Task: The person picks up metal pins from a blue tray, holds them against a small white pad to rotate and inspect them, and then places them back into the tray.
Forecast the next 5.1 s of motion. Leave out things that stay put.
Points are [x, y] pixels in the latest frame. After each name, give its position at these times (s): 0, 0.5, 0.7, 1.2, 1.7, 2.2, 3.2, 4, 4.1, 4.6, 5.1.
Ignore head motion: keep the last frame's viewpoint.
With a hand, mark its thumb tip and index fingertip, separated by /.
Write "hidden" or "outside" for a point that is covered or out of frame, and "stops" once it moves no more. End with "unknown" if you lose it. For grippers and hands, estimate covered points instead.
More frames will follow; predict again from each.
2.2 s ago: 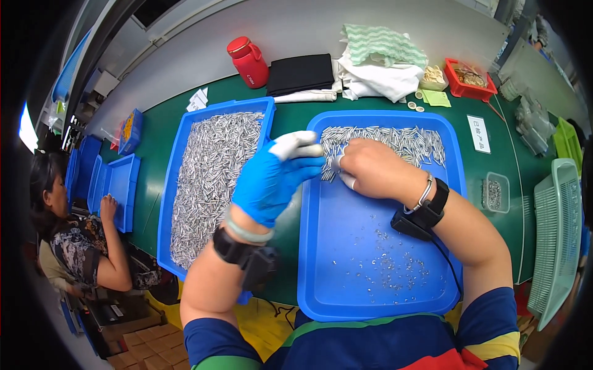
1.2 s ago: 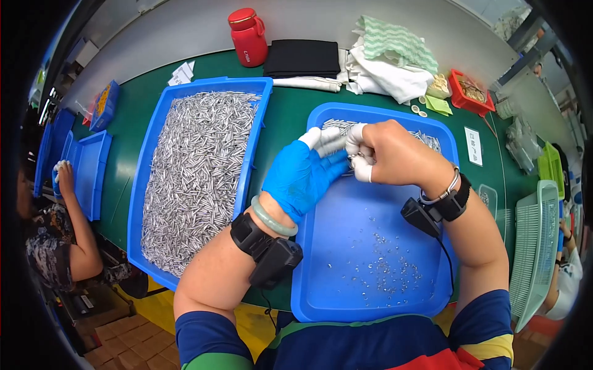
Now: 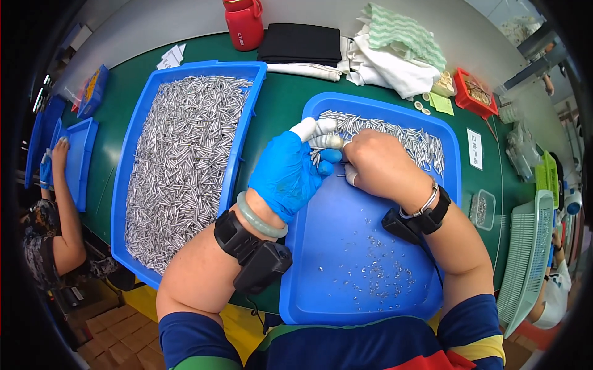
bunch of metal pins: [315, 155] [320, 164] [328, 174] [309, 156] [316, 159] [318, 160] [310, 157] [310, 157] [312, 155] [313, 157] [319, 164]
left hand: [309, 120]/[331, 125] [313, 127]/[337, 136] [323, 132]/[348, 146] [298, 119]/[326, 129] [307, 124]/[332, 132] [313, 127]/[337, 132] [307, 122]/[330, 133] [311, 122]/[332, 132] [311, 122]/[332, 130] [315, 124]/[335, 132] [324, 131]/[342, 142]
right hand: [355, 166]/[357, 161] [358, 168]/[361, 162] [361, 164]/[366, 155] [373, 166]/[374, 154] [363, 166]/[364, 160] [360, 165]/[363, 161] [386, 194]/[369, 189] [399, 190]/[380, 178] [398, 196]/[381, 183] [396, 210]/[382, 196] [387, 185]/[383, 177]

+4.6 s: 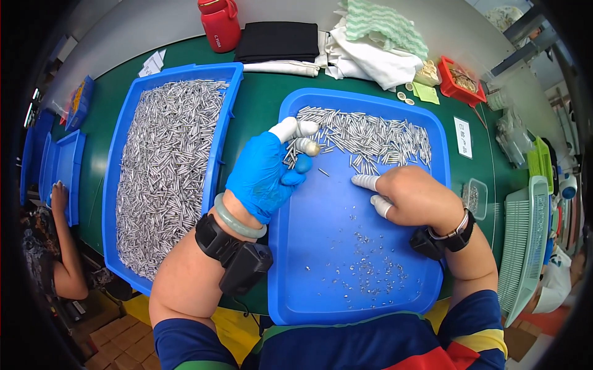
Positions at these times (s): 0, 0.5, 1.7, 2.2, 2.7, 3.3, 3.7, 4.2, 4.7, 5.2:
bunch of metal pins: [291, 155] [297, 163] [301, 168] [311, 181] [297, 162] [299, 164] [318, 188] [322, 185] [294, 151] [295, 149]
left hand: [291, 121]/[313, 128] [300, 128]/[321, 138] [304, 131]/[324, 148] [318, 144]/[336, 163] [296, 125]/[320, 144] [299, 126]/[321, 143] [317, 142]/[344, 171] [311, 134]/[351, 177] [275, 110]/[313, 131] [281, 111]/[312, 127]
right hand: [382, 205]/[366, 191] [372, 179]/[368, 171] [365, 163]/[365, 156] [356, 170]/[357, 162] [351, 156]/[351, 147] [354, 167]/[356, 162] [339, 180]/[338, 168] [363, 152]/[357, 144] [351, 164]/[351, 161] [343, 155]/[346, 152]

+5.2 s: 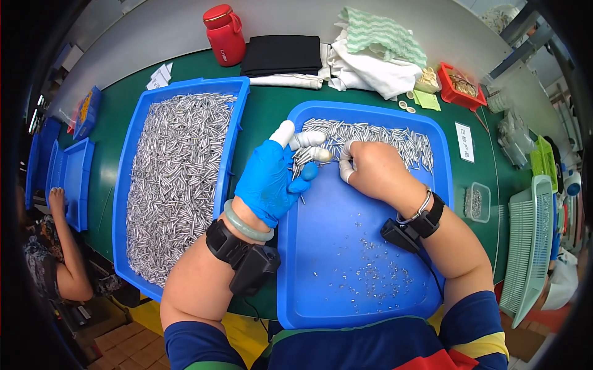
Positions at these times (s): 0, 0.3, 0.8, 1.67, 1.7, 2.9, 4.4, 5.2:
bunch of metal pins: [301, 160] [302, 162] [285, 150] [309, 181] [313, 185] [325, 190] [330, 191] [327, 199]
left hand: [287, 124]/[316, 138] [291, 127]/[319, 142] [277, 119]/[302, 132] [304, 138]/[332, 163] [307, 140]/[336, 166] [311, 142]/[353, 177] [327, 187]/[355, 175] [328, 196]/[355, 183]
right hand: [347, 165]/[350, 161] [348, 166]/[351, 161] [345, 163]/[346, 156] [350, 172]/[345, 165] [349, 173]/[344, 166] [348, 165]/[337, 163] [351, 195]/[345, 183] [347, 191]/[344, 185]

